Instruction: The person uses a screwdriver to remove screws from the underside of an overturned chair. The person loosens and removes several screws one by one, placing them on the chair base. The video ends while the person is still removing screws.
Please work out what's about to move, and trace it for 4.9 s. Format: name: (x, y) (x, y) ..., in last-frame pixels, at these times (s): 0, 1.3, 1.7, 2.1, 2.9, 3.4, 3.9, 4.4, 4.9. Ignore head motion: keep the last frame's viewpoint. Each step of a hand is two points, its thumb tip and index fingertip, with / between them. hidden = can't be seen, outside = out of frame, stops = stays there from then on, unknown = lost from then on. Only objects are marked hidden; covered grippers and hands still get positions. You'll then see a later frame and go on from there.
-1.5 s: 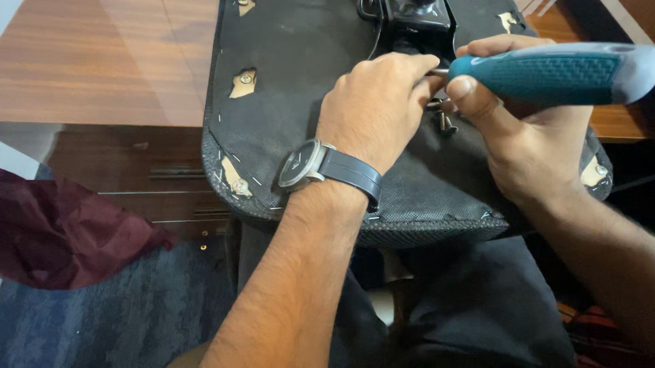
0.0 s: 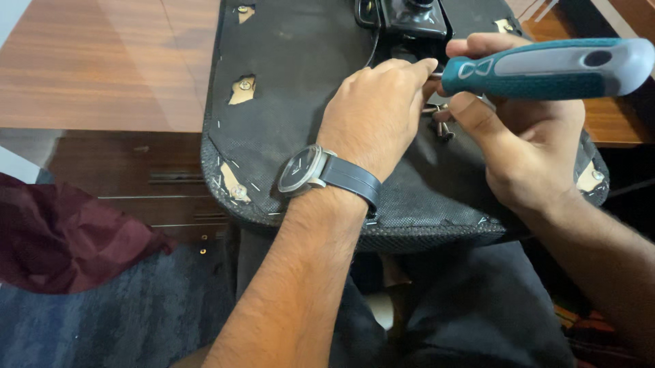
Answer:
teal and grey screwdriver: (537, 70) (540, 72) (537, 76) (543, 67) (534, 96) (535, 83) (533, 77) (525, 85) (528, 84)
left hand: (423, 86)/(433, 63) (435, 83)/(430, 53) (439, 82)/(432, 67) (441, 78)/(431, 62) (426, 89)/(434, 76) (436, 88)/(434, 68) stops
right hand: (465, 104)/(479, 53) (459, 99)/(469, 60) (465, 102)/(479, 47) (463, 101)/(471, 61) (455, 111)/(472, 56) (450, 102)/(471, 67) (456, 108)/(467, 67) (448, 109)/(472, 71) (454, 105)/(470, 61)

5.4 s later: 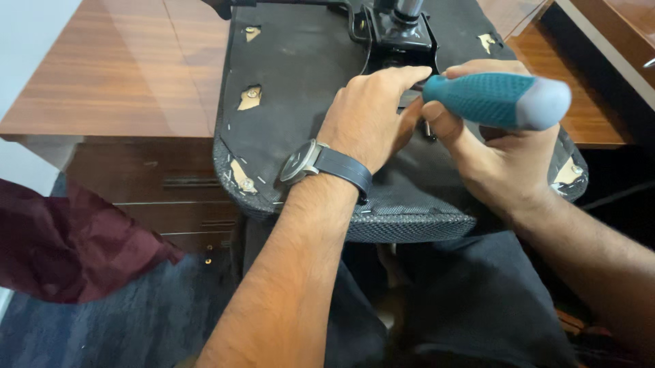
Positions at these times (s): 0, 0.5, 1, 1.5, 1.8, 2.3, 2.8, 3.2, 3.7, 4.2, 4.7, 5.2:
teal and grey screwdriver: (487, 98) (572, 47) (573, 52) (514, 55) (527, 61) (533, 74) (544, 71) (542, 60) (545, 71) (542, 73) (536, 83) (546, 71)
left hand: (424, 99)/(429, 64) (441, 111)/(396, 47) (458, 87)/(456, 62) (461, 90)/(462, 79) (468, 90)/(461, 87) (460, 98)/(450, 87) (451, 102)/(454, 89) (462, 93)/(459, 84) (459, 94)/(471, 84) (461, 92)/(466, 80) (456, 100)/(459, 87) (458, 99)/(461, 85)
right hand: (434, 116)/(456, 83) (535, 49)/(538, 51) (510, 70)/(523, 72) (470, 100)/(509, 70) (474, 102)/(480, 68) (468, 108)/(474, 69) (472, 98)/(481, 69) (477, 97)/(491, 68) (472, 104)/(481, 91) (478, 111)/(497, 64) (467, 111)/(476, 81) (472, 97)/(478, 73)

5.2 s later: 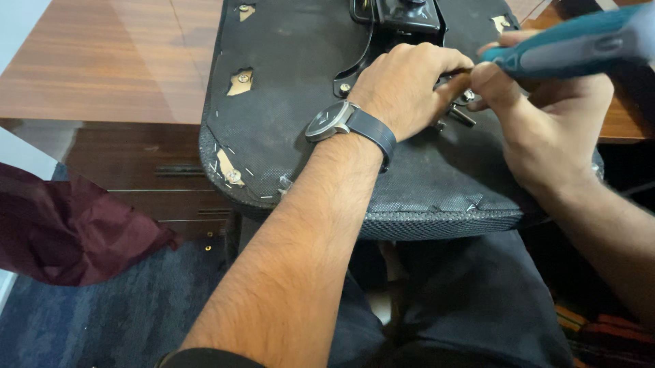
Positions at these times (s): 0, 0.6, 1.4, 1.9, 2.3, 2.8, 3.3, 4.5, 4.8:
teal and grey screwdriver: (563, 48) (571, 55) (582, 62) (571, 55) (579, 55) (565, 39) (573, 57) (569, 62) (570, 66)
right hand: (487, 75)/(492, 50) (488, 76)/(505, 49) (486, 78)/(503, 58) (494, 81)/(509, 52) (499, 78)/(511, 47) (498, 76)/(513, 50) (489, 78)/(497, 60) (492, 88)/(499, 44) (490, 77)/(504, 47)

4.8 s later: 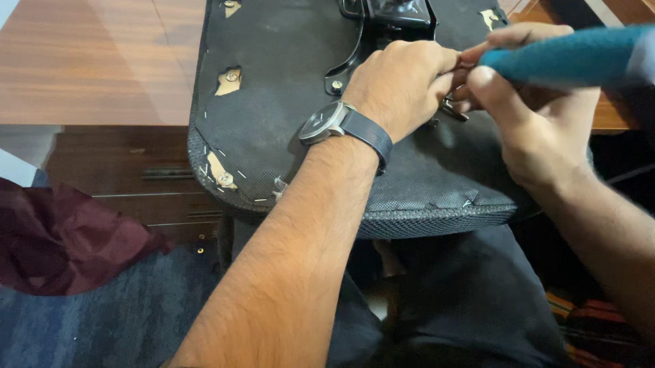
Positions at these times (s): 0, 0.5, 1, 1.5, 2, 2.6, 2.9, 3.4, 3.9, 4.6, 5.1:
teal and grey screwdriver: (563, 58) (545, 34) (565, 43) (553, 52) (562, 49) (570, 34) (555, 22) (556, 30) (552, 40) (560, 48) (559, 37)
left hand: (460, 73)/(461, 64) (464, 70)/(464, 60) (466, 73)/(470, 54) (456, 76)/(471, 63) (460, 74)/(470, 55) (464, 73)/(473, 53) (462, 64)/(465, 52) (470, 69)/(481, 47) (462, 67)/(467, 55) (460, 70)/(462, 61) (471, 67)/(477, 43)
right hand: (483, 70)/(497, 39) (491, 83)/(494, 43) (483, 72)/(489, 61) (474, 81)/(487, 52) (482, 72)/(496, 42) (485, 66)/(491, 52) (501, 71)/(506, 38) (481, 67)/(497, 41) (480, 79)/(502, 30) (482, 72)/(486, 35) (479, 72)/(492, 35)

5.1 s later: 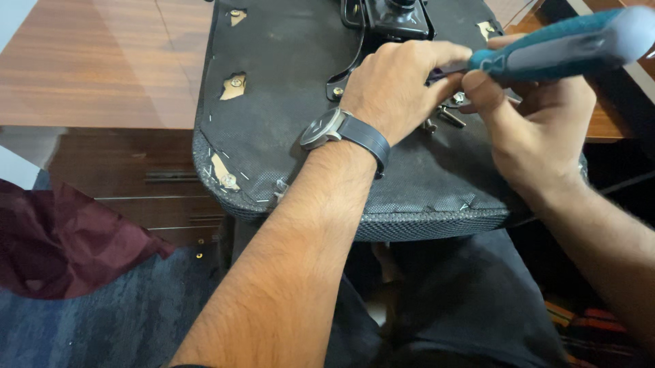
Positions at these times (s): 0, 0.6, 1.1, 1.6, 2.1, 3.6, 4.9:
teal and grey screwdriver: (553, 49) (548, 47) (556, 39) (548, 41) (540, 35) (550, 47) (558, 47)
left hand: (468, 76)/(474, 53) (466, 77)/(464, 63) (464, 75)/(474, 56) (465, 75)/(471, 57) (456, 72)/(463, 64) (465, 83)/(472, 61) (464, 74)/(467, 69)
right hand: (476, 82)/(489, 46) (477, 87)/(492, 45) (481, 71)/(504, 50) (477, 76)/(495, 49) (482, 79)/(497, 40) (472, 81)/(486, 52) (483, 71)/(493, 57)

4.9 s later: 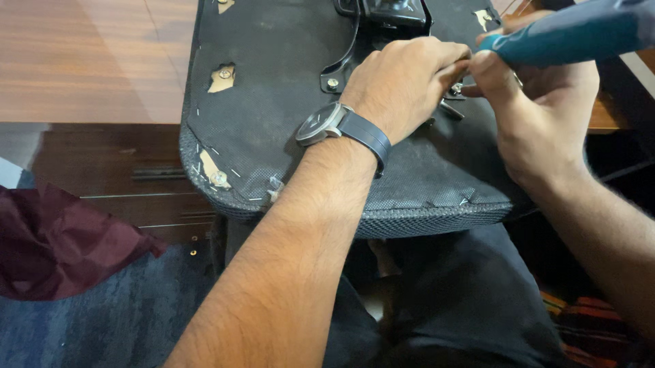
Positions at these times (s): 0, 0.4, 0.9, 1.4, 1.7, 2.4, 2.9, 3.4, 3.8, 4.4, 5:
teal and grey screwdriver: (561, 36) (568, 32) (561, 34) (564, 34) (560, 23) (554, 23) (545, 22) (548, 27) (552, 29) (556, 26) (563, 35)
left hand: (463, 65)/(466, 60) (470, 64)/(474, 35) (460, 61)/(465, 52) (460, 65)/(463, 54) (462, 62)/(463, 57) (468, 70)/(467, 50) (465, 61)/(460, 58) (472, 55)/(469, 49) (473, 58)/(458, 60) (469, 57)/(452, 66) (475, 76)/(469, 44)
right hand: (484, 62)/(494, 46) (491, 57)/(504, 46) (493, 66)/(495, 31) (493, 57)/(497, 31) (496, 64)/(504, 25) (490, 64)/(497, 39) (483, 63)/(497, 31) (482, 64)/(494, 38) (489, 66)/(496, 36) (494, 65)/(503, 32) (484, 62)/(488, 38)

